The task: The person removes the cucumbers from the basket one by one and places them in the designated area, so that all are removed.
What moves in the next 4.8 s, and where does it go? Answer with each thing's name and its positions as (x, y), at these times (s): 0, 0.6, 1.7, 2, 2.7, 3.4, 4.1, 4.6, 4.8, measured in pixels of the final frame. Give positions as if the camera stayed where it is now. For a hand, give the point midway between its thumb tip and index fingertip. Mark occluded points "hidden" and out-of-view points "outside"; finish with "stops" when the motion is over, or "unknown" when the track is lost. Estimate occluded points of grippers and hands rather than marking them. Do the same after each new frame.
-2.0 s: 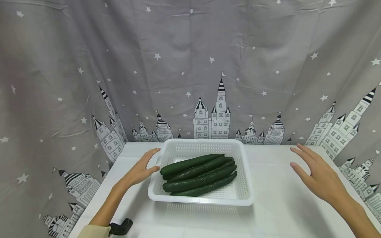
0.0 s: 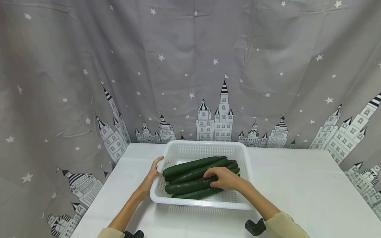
long dark green cucumber: (202, 184) (202, 184) (202, 183) (204, 179) (223, 151) (278, 166) (285, 189) (283, 191) (283, 192)
right hand: (200, 181) (198, 182) (197, 180) (198, 176) (223, 155) (266, 158) (275, 178) (273, 182) (271, 183)

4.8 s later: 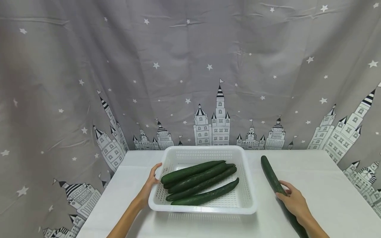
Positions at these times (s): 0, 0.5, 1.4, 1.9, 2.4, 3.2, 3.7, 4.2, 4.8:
long dark green cucumber: (280, 194) (282, 196) (291, 193) stops
curved pointed green cucumber: (207, 196) (207, 196) (207, 196) (207, 196) (209, 196) (208, 186) (222, 166) (263, 160) (298, 181)
right hand: (270, 186) (269, 186) (234, 171) (206, 190) (201, 196) (197, 185) (212, 166) (252, 161) (284, 173)

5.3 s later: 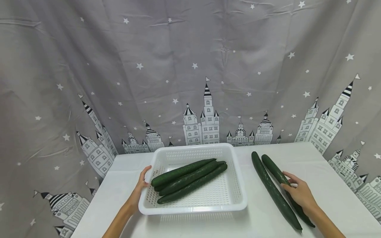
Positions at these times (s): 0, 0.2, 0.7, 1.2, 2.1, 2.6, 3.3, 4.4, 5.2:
curved pointed green cucumber: (286, 186) (286, 187) (282, 188) (276, 191) stops
dark green cucumber: (189, 178) (189, 178) (189, 178) (189, 178) (189, 178) (188, 179) (188, 179) (206, 153) (252, 153)
right hand: (275, 177) (273, 177) (272, 179) (255, 166) (194, 175) (189, 175) (188, 176) (210, 156) (252, 156)

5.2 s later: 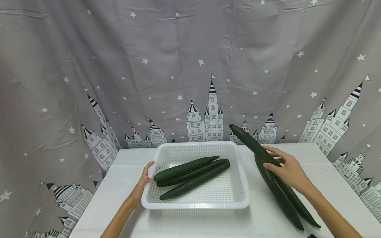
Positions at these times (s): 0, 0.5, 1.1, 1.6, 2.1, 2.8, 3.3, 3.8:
dark green cucumber: (260, 152) (295, 167) (301, 182) (298, 185) (298, 185) (292, 183) stops
right hand: (256, 155) (287, 167) (293, 180) (290, 183) (289, 182) (260, 160) (222, 149) (191, 154)

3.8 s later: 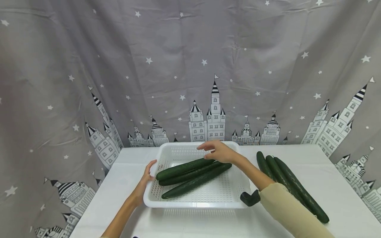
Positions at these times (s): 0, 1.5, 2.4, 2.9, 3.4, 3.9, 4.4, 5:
thick green cucumber: (188, 167) (188, 168) (192, 159) (202, 142) (229, 137) (267, 144) (300, 163) (315, 181)
right hand: (194, 153) (183, 167) (189, 158) (198, 142) (223, 138) (256, 143) (286, 158) (303, 173)

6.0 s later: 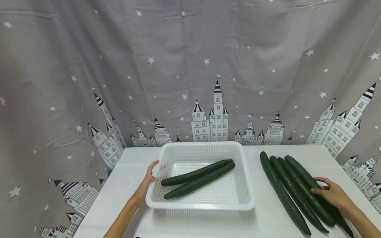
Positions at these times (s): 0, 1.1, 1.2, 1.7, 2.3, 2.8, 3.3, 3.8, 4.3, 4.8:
slender dark green cucumber: (198, 173) (198, 173) (198, 173) (198, 173) (198, 173) (197, 174) (197, 173) (196, 168) (197, 162) (213, 154)
right hand: (304, 183) (255, 150) (248, 149) (216, 149) (196, 161) (194, 170) (194, 171) (195, 164) (195, 159) (207, 152)

